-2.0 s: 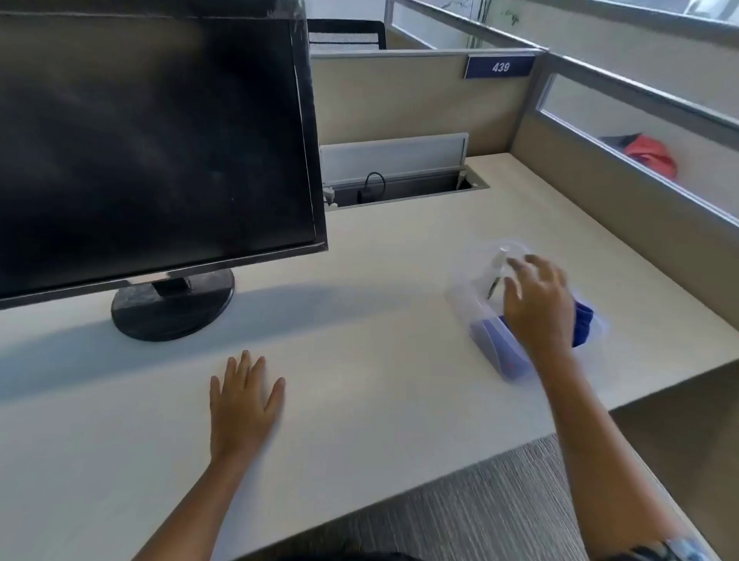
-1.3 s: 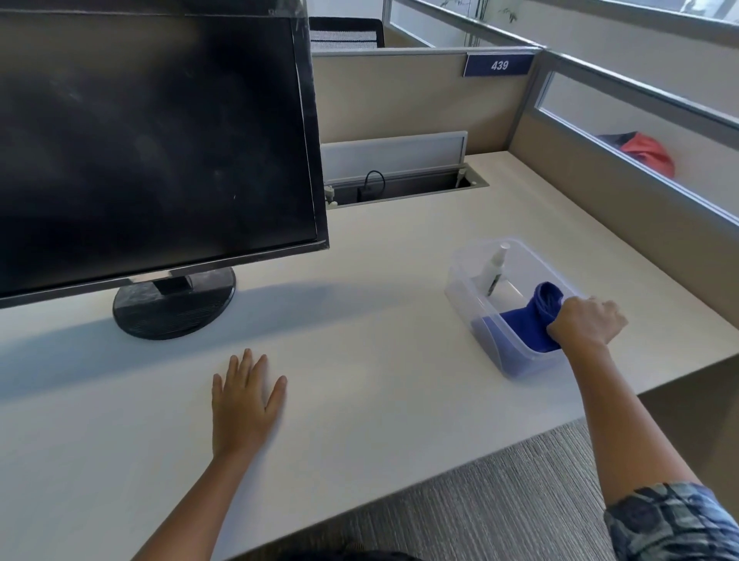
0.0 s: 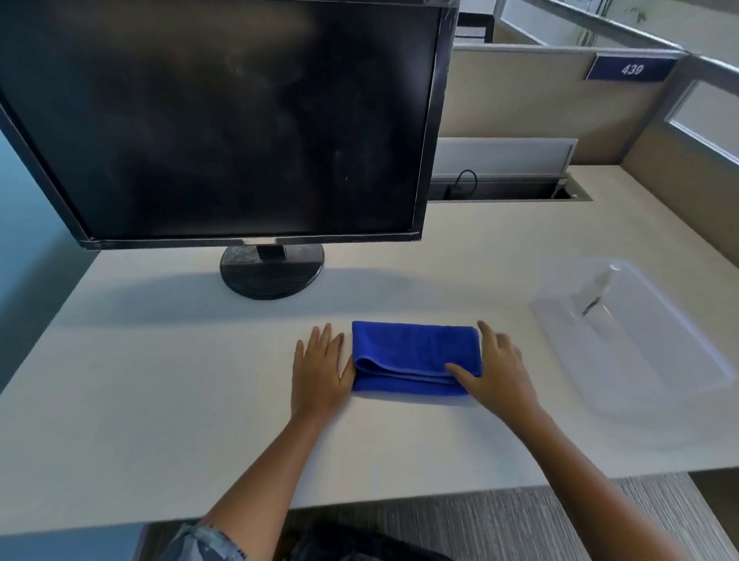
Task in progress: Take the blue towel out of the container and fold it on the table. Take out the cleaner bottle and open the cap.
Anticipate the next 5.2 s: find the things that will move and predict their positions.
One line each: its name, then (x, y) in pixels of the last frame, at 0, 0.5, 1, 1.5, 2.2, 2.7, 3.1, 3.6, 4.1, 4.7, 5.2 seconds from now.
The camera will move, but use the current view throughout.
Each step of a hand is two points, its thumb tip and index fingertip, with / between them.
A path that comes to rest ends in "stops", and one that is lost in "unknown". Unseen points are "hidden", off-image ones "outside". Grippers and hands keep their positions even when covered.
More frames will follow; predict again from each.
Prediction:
blue towel: (416, 357) (419, 357) (414, 336) (417, 337) (410, 366) stops
small white spray bottle: (593, 291) (593, 291) (593, 291) (593, 291) (593, 291) (593, 291) (593, 291) (610, 277) (428, 323) (372, 357) (369, 357)
small clear bottle cap: (612, 270) (612, 270) (612, 270) (612, 270) (612, 270) (612, 270) (576, 276) (522, 287) (462, 298) (387, 329) (379, 329)
left hand: (347, 355)/(338, 331) (356, 363)/(338, 335) (362, 364)/(341, 338) (361, 360)/(354, 324) (354, 355)/(348, 326) (356, 355)/(351, 328) (356, 355)/(352, 331) (359, 356)/(350, 327) (373, 365)/(363, 332) (383, 372)/(372, 340) (381, 371)/(373, 341)
right hand: (449, 368)/(480, 327) (392, 363)/(387, 349) (417, 277)/(401, 261) (379, 344)/(383, 317) (377, 355)/(393, 320) (437, 336)/(454, 306) (589, 257)/(614, 246) (634, 245)/(636, 229) (433, 298)/(436, 284) (372, 333)/(379, 334) (370, 333)/(372, 323)

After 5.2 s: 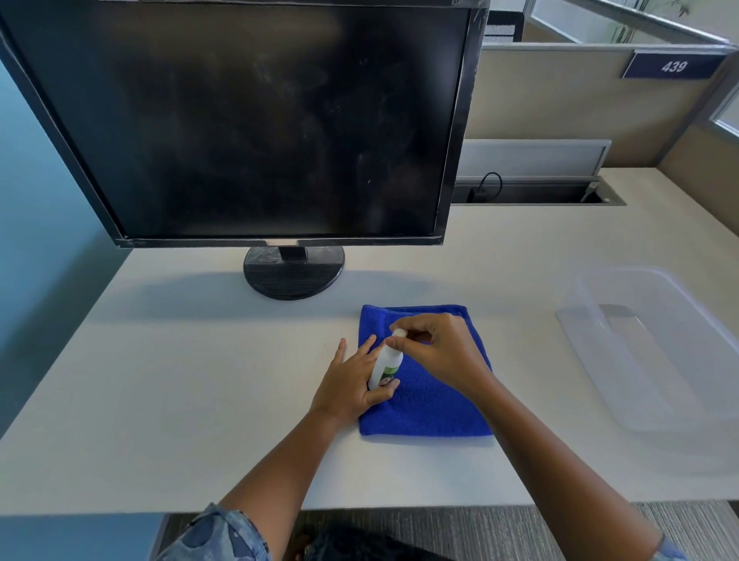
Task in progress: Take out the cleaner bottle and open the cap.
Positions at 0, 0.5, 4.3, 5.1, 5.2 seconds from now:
small clear bottle cap: (398, 334) (396, 337) (404, 265) (482, 297) (492, 301)
right hand: (389, 338)/(391, 328) (387, 343)/(387, 329) (404, 269)/(398, 266) (517, 312)/(526, 290) (516, 290)/(527, 274)

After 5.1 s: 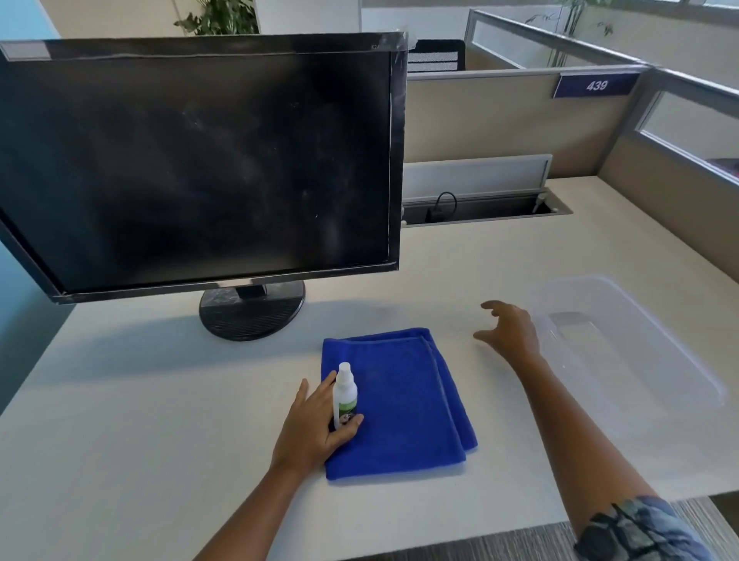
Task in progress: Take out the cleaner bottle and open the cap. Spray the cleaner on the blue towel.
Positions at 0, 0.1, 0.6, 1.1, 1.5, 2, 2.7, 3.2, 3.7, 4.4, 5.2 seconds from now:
small white spray bottle: (345, 397) (345, 397) (345, 398) (342, 400) (343, 399) (390, 388) (399, 384) (404, 388) (411, 418) (425, 388) (439, 361)
small clear bottle cap: (438, 322) (448, 325) (487, 335) stops
left hand: (362, 412)/(352, 380) (362, 412)/(352, 380) (362, 412)/(354, 381) (362, 411)/(354, 375) (359, 410)/(358, 377) (336, 393)/(330, 363) (325, 395)/(328, 370) stops
right hand: (478, 330)/(485, 307) (472, 310)/(482, 292) (337, 379)/(339, 364) (345, 383)/(338, 368) (338, 395)/(325, 371) (366, 357)/(366, 370) (359, 346)/(372, 374) (360, 353)/(380, 381) (367, 375)/(384, 408) (401, 385)/(431, 404) (398, 351)/(420, 363)

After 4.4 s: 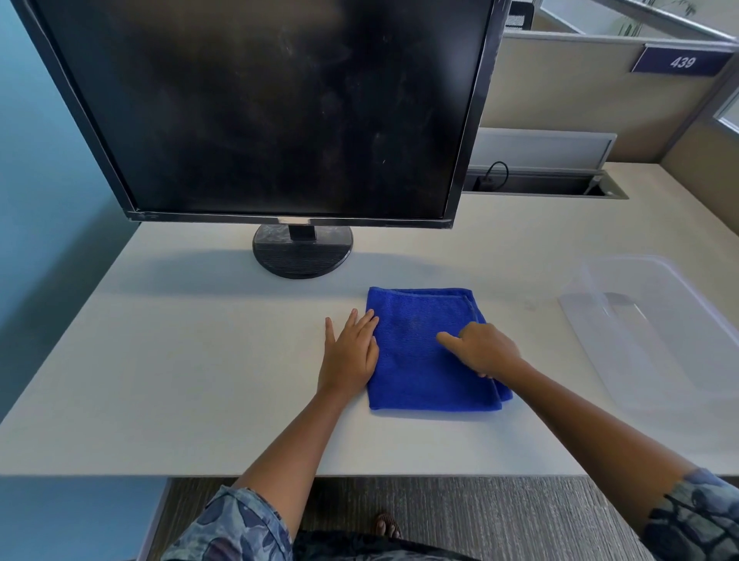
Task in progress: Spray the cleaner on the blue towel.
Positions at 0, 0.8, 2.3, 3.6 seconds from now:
small white spray bottle: (468, 340) (483, 317) (551, 308) (553, 311)
right hand: (444, 335)/(473, 355) (443, 305)/(465, 318) (539, 308)/(552, 292) (532, 323)/(561, 292)

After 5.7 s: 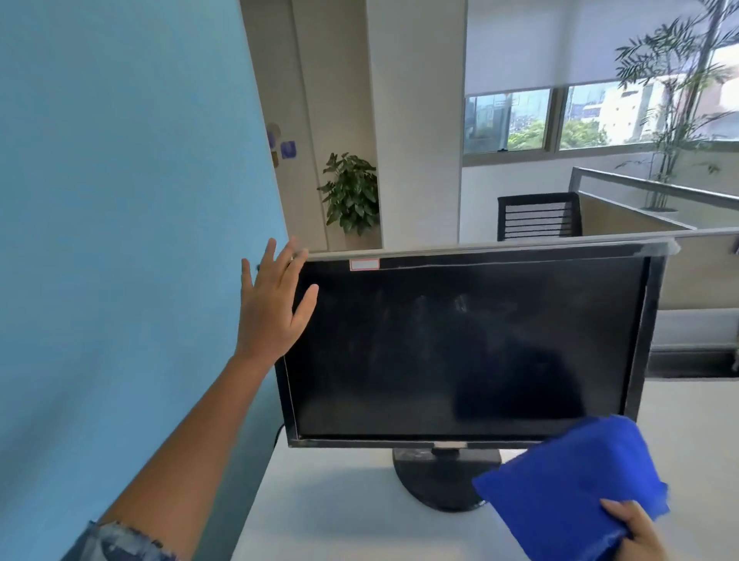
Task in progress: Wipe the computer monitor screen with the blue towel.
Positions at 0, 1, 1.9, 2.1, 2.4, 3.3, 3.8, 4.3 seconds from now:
blue towel: (577, 489) (503, 331) (358, 330) (349, 376) (353, 403) (541, 328) (346, 386) (439, 349)
left hand: (313, 284)/(304, 253) (322, 271)/(322, 258) (311, 266)/(322, 255) (309, 266)/(321, 255) (313, 267)/(323, 255) stops
right hand: (585, 494)/(584, 497) (480, 312)/(522, 288) (294, 334)/(304, 295) (301, 390)/(299, 353) (316, 407)/(314, 368) (494, 291)/(558, 284) (302, 393)/(303, 353) (407, 339)/(418, 302)

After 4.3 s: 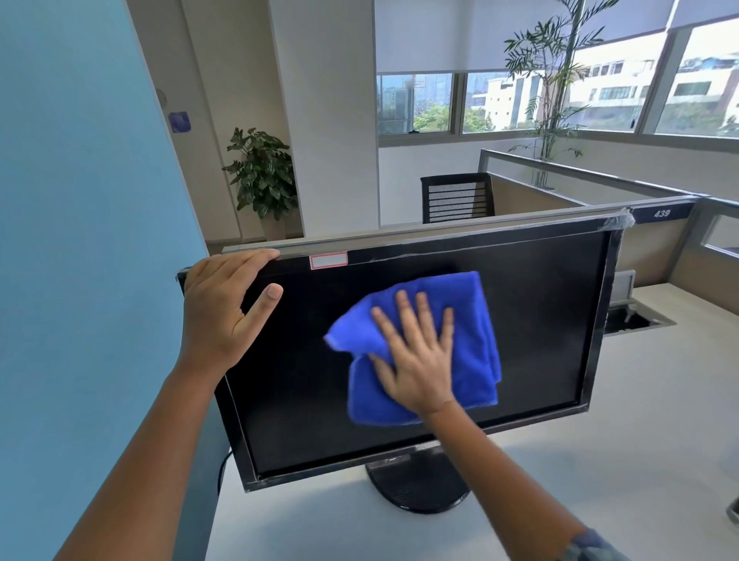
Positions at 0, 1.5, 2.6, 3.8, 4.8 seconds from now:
blue towel: (420, 348) (465, 385) (497, 417) (364, 473) (580, 444)
right hand: (383, 341)/(394, 299) (421, 376)/(444, 333) (437, 407)/(481, 369) (328, 491)/(328, 461) (570, 404)/(565, 414)

